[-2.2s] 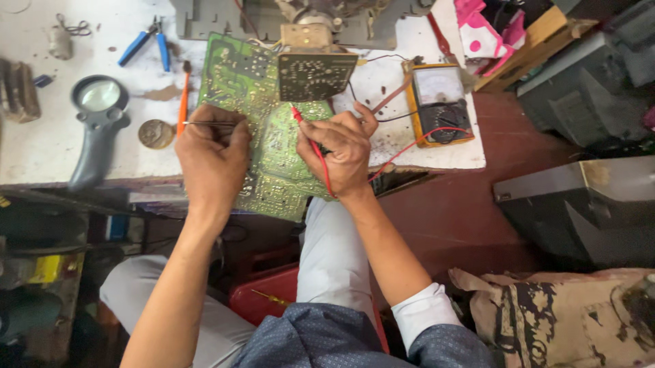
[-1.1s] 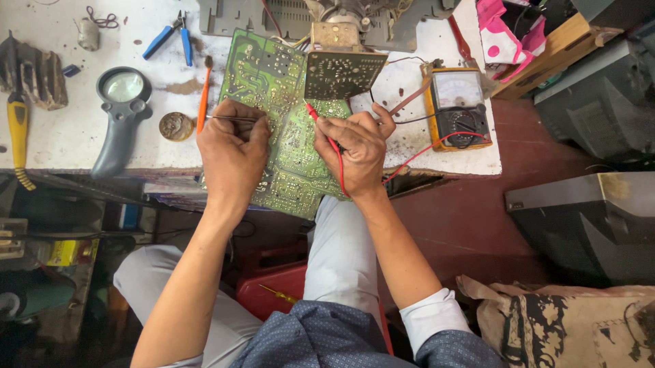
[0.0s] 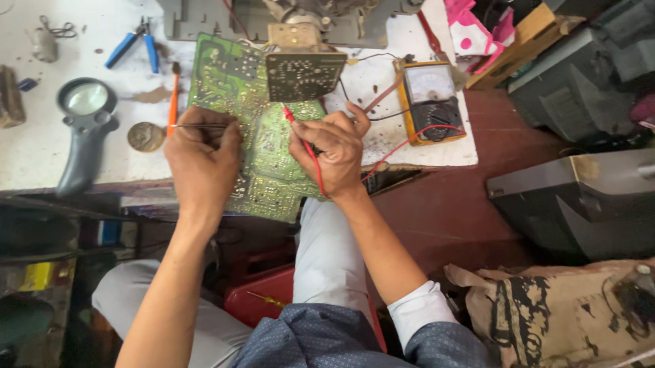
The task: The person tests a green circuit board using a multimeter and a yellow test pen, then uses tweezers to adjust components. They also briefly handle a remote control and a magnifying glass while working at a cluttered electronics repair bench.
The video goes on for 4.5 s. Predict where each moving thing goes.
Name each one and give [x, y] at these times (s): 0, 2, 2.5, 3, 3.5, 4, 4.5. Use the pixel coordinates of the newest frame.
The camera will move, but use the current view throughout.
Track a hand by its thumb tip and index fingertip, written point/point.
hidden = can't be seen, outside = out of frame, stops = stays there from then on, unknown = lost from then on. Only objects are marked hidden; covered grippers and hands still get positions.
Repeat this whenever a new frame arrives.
right hand: [291, 137]/[293, 129] [373, 224]/[377, 218] unknown

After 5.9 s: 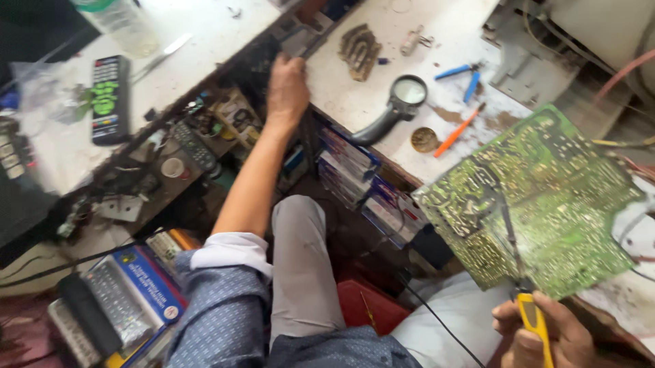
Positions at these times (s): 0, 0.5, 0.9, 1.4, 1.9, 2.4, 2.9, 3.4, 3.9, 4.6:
yellow soldering iron: [528, 307] [547, 345] [571, 367] [506, 299] [492, 248] [466, 185] [461, 179] [461, 181] [523, 213] outside
small whitish solder wire spool: [410, 42] [426, 37] [441, 32] [390, 154] [404, 127] hidden hidden hidden hidden [535, 231]
left hand: [301, 69]/[302, 66] [423, 45]/[421, 36] [439, 36]/[431, 8] [385, 153]/[399, 132] [415, 131]/[413, 118] [418, 123]/[416, 118] [418, 124]/[416, 119] [417, 125]/[416, 119] [426, 126]/[423, 103] [537, 232]/[537, 215]
right hand: [532, 334]/[536, 297] [562, 353]/[544, 332] [589, 365]/[544, 351] [526, 320]/[515, 281] [487, 238]/[496, 231] [453, 172]/[454, 177] [450, 168]/[448, 174] [450, 166]/[449, 178] [486, 193]/[490, 188] outside

